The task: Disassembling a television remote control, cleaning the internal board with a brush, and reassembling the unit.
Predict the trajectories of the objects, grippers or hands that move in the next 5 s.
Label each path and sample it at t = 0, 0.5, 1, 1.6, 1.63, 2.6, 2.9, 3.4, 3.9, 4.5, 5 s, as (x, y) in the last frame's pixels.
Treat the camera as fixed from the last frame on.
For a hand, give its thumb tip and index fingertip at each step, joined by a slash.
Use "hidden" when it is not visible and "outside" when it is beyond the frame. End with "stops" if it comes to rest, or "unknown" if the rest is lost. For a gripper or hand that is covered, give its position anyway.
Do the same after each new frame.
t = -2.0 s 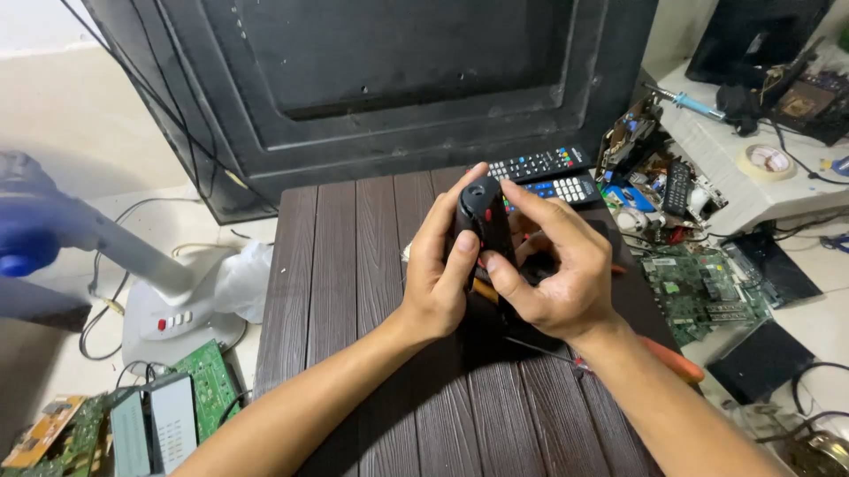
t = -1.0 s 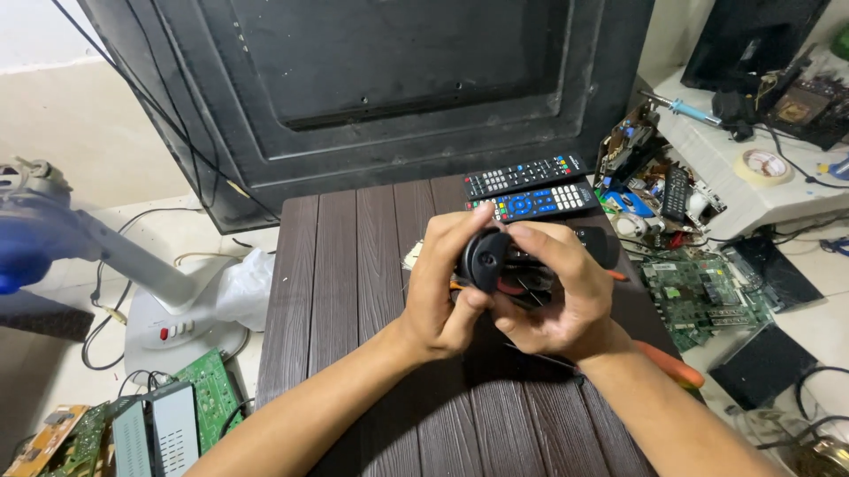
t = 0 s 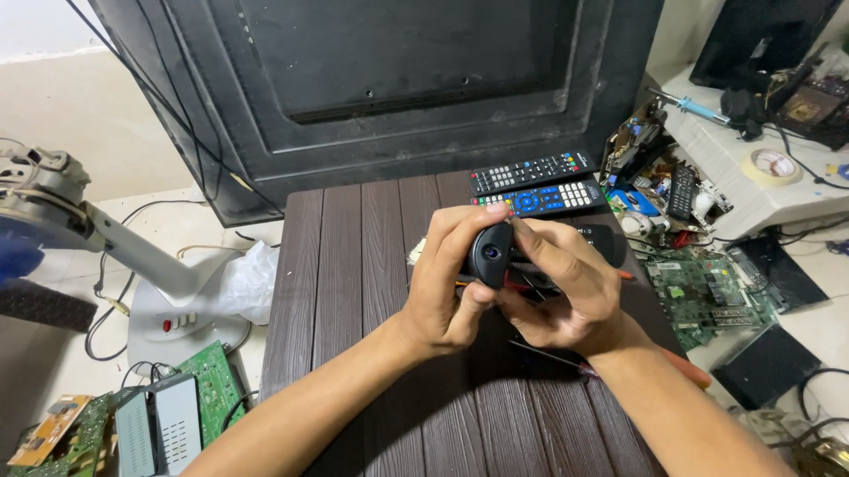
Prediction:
black remote front shell with keypad: (508, 257) (511, 254) (510, 248) (512, 264) (513, 264) (522, 252) (520, 268) (517, 269) (521, 269) (538, 264) (546, 242)
black remote back shell: (480, 257) (481, 250) (481, 248) (483, 263) (483, 264) (480, 251) (479, 248) (481, 249) (474, 250) (463, 261) (464, 277)
brown remote circuit board: hidden hidden hidden hidden hidden (497, 232) (500, 217) (502, 218) (488, 248) (470, 259) (473, 272)
left hand: (486, 297)/(497, 206) (485, 290)/(496, 201) (484, 285)/(498, 194) (498, 302)/(503, 213) (498, 302)/(503, 213) (498, 269)/(481, 174) (514, 256)/(481, 167) (515, 255)/(484, 169) (471, 225)/(477, 158) (457, 203)/(476, 160) (489, 214)/(507, 176)
right hand: (488, 285)/(510, 226) (495, 284)/(517, 217) (492, 287)/(520, 216) (494, 293)/(510, 229) (494, 292)/(510, 229) (531, 268)/(534, 192) (544, 247)/(531, 186) (541, 252)/(531, 189) (547, 247)/(532, 185) (552, 238)/(511, 196) (517, 225)/(515, 202)

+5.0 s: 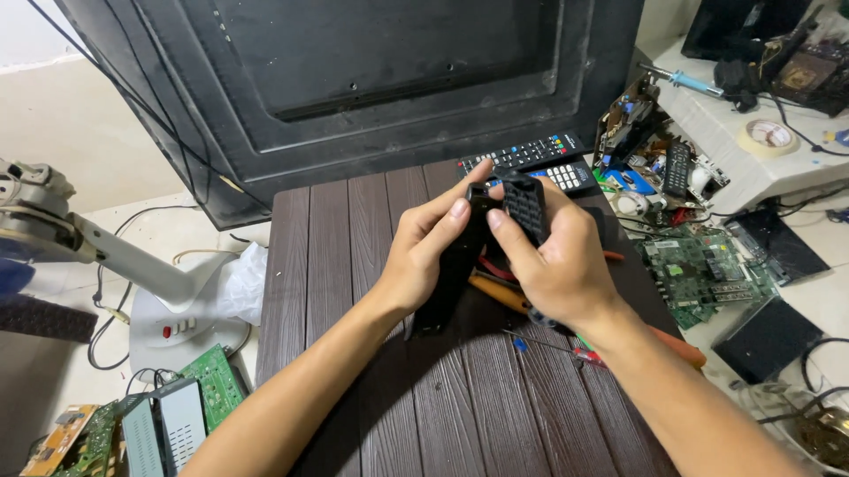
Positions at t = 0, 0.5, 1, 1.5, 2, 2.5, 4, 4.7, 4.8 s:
black remote front shell with keypad: (528, 228) (561, 242) (570, 248) (548, 259) (520, 250) (497, 228) (488, 224) (478, 228) (478, 225)
black remote back shell: (447, 268) (422, 282) (434, 394) stops
brown remote circuit board: (455, 262) (459, 279) (475, 286) (505, 259) (505, 261) (486, 228) (482, 220) (472, 222) (471, 221)
left hand: (467, 202)/(485, 161) (476, 203)/(508, 189) (502, 223)/(510, 232) (508, 226)/(497, 197) (503, 233)/(499, 209) (474, 206)/(470, 190) (457, 216)/(449, 148) (453, 210)/(442, 151) (452, 204)/(441, 143)
right hand: (497, 212)/(495, 188) (510, 211)/(519, 234) (524, 216)/(524, 229) (517, 196)/(529, 180) (507, 208)/(523, 167) (478, 249)/(485, 207) (474, 237)/(482, 198) (452, 250)/(471, 197) (473, 233)/(495, 188)

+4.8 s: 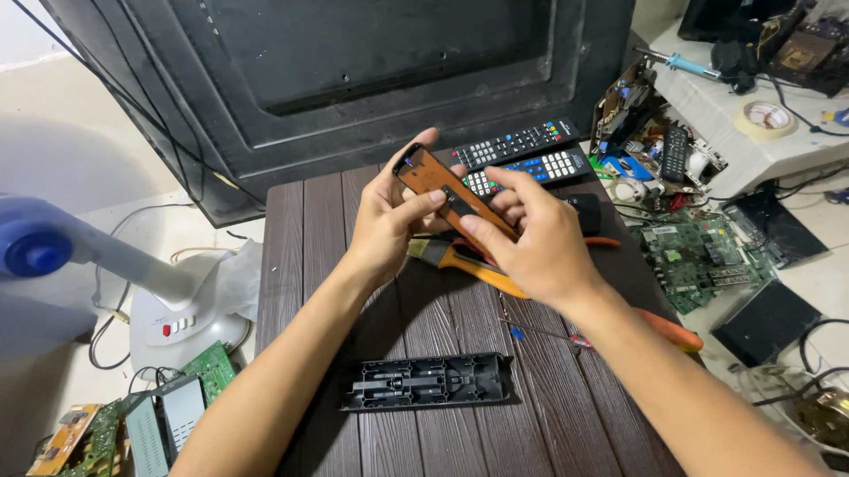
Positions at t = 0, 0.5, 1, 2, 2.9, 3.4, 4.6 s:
black remote front shell with keypad: (471, 215) (466, 210) (457, 201) (442, 194) (436, 196) (436, 193) (425, 189)
brown remote circuit board: (464, 211) (462, 207) (455, 200) (439, 195) (434, 196) (433, 194) (422, 197)
left hand: (444, 194)/(432, 132) (444, 187)/(445, 156) (431, 175)/(430, 148) (443, 188)/(413, 155) (466, 198)/(426, 176) (467, 198)/(426, 167) (461, 193)/(460, 169)
right hand: (466, 223)/(487, 177) (467, 220)/(471, 230) (484, 220)/(479, 221) (481, 210)/(467, 188) (489, 209)/(472, 192) (489, 207)/(472, 190) (487, 199)/(477, 181)

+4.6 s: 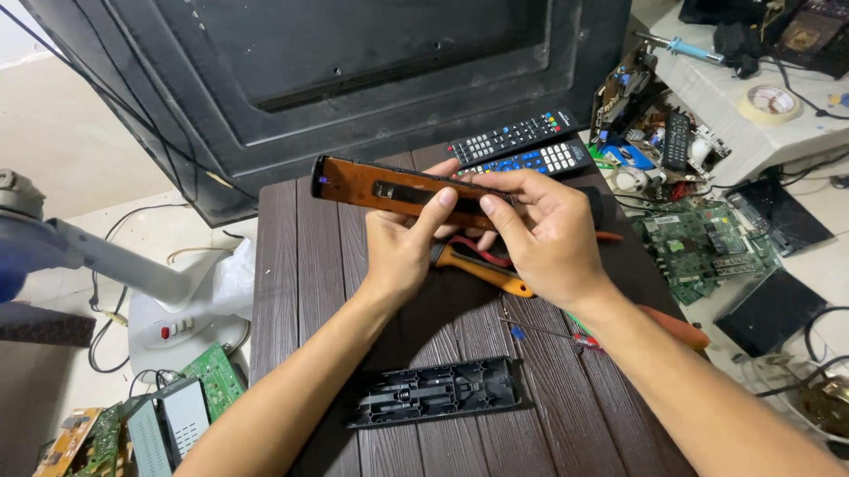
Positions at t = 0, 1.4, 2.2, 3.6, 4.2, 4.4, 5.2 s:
black remote front shell with keypad: (417, 188) (457, 220) (454, 233) (381, 188) (381, 185) (389, 189) (406, 199)
brown remote circuit board: (414, 196) (457, 220) (453, 233) (381, 188) (381, 185) (389, 189) (406, 199)
red-handled needle-nose pliers: (471, 246) hidden hidden (467, 233) (473, 181) (486, 131) (478, 184)
left hand: (454, 191)/(452, 165) (474, 220)/(470, 174) (449, 196)/(472, 175) (354, 155)/(412, 166) (355, 151)/(404, 155) (365, 152)/(413, 160) (382, 159)/(437, 185)
right hand: (481, 197)/(470, 178) (476, 200)/(471, 182) (468, 209)/(459, 211) (472, 252)/(470, 204) (490, 174)/(446, 211) (514, 149)/(517, 179) (490, 218)/(500, 197)

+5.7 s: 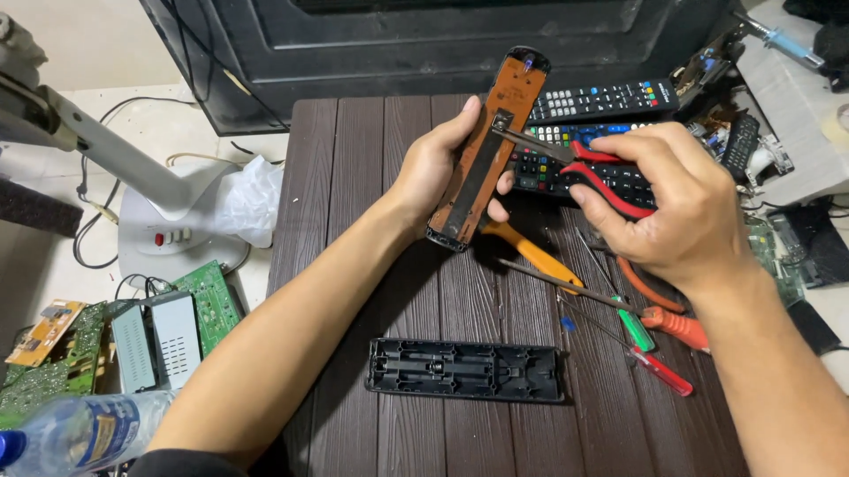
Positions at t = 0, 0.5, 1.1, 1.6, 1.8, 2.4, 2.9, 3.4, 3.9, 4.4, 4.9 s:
black remote front shell with keypad: (487, 151) (487, 153) (485, 156) (486, 155) (487, 153) (491, 157) (487, 159) (487, 153) (477, 131) (502, 143) (594, 127)
brown remote circuit board: (487, 151) (487, 153) (485, 156) (486, 155) (487, 153) (491, 157) (487, 159) (487, 153) (477, 131) (502, 143) (594, 122)
red-handled needle-nose pliers: (573, 158) (572, 159) (572, 161) (573, 159) (579, 158) (576, 161) (573, 163) (584, 157) (609, 193) (588, 240) (588, 240)
left hand: (477, 96)/(526, 139) (478, 101)/(524, 145) (481, 107)/(520, 150) (479, 103)/(515, 151) (478, 102)/(520, 144) (481, 106)/(528, 144) (483, 112)/(520, 149) (480, 103)/(526, 137) (457, 89)/(510, 81) (480, 96)/(534, 83) (484, 213)/(493, 194)
right hand: (576, 182)/(601, 144) (578, 183)/(599, 149) (578, 169)/(598, 148) (577, 175)/(602, 144) (584, 176)/(604, 145) (579, 176)/(604, 149) (582, 167)/(597, 151) (588, 175)/(609, 144) (619, 206)/(615, 202) (560, 165)/(545, 146) (582, 162)/(593, 123)

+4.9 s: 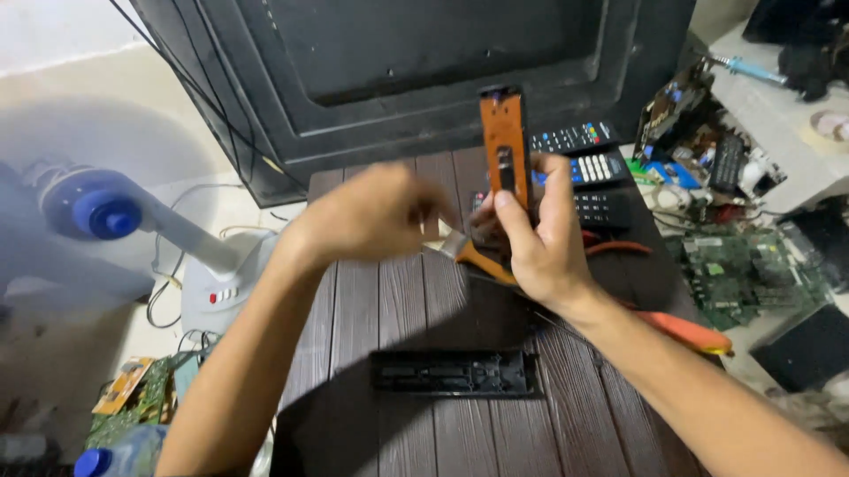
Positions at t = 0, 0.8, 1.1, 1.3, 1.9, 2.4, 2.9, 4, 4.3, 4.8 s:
black remote front shell with keypad: (508, 166) (606, 126) (513, 160) (499, 168) (524, 178) (525, 166) (508, 169) (490, 168) (479, 182) (468, 181)
black remote back shell: (455, 374) (487, 193) (474, 191) (469, 187) (431, 230) (469, 223) (477, 175) (474, 175) (470, 193) (463, 192)
brown remote circuit board: (507, 162) (605, 122) (507, 151) (493, 162) (525, 196) hidden hidden hidden hidden hidden
left hand: (438, 238)/(450, 224) (490, 123)/(537, 162) (445, 125)/(509, 125) (431, 135)/(474, 136) (476, 162)/(516, 167) (468, 169)/(505, 182) (461, 164)/(485, 135) (475, 167)/(494, 124) (443, 155)/(468, 118) (401, 133)/(451, 130)
right hand: (502, 192)/(509, 163) (609, 150)/(602, 126) (525, 193)/(520, 155) (511, 201)/(523, 159) (489, 229)/(508, 170) (511, 198)/(532, 148) (504, 196)/(515, 150) (478, 215)/(508, 157) (470, 217)/(499, 161) (485, 200)/(495, 185)

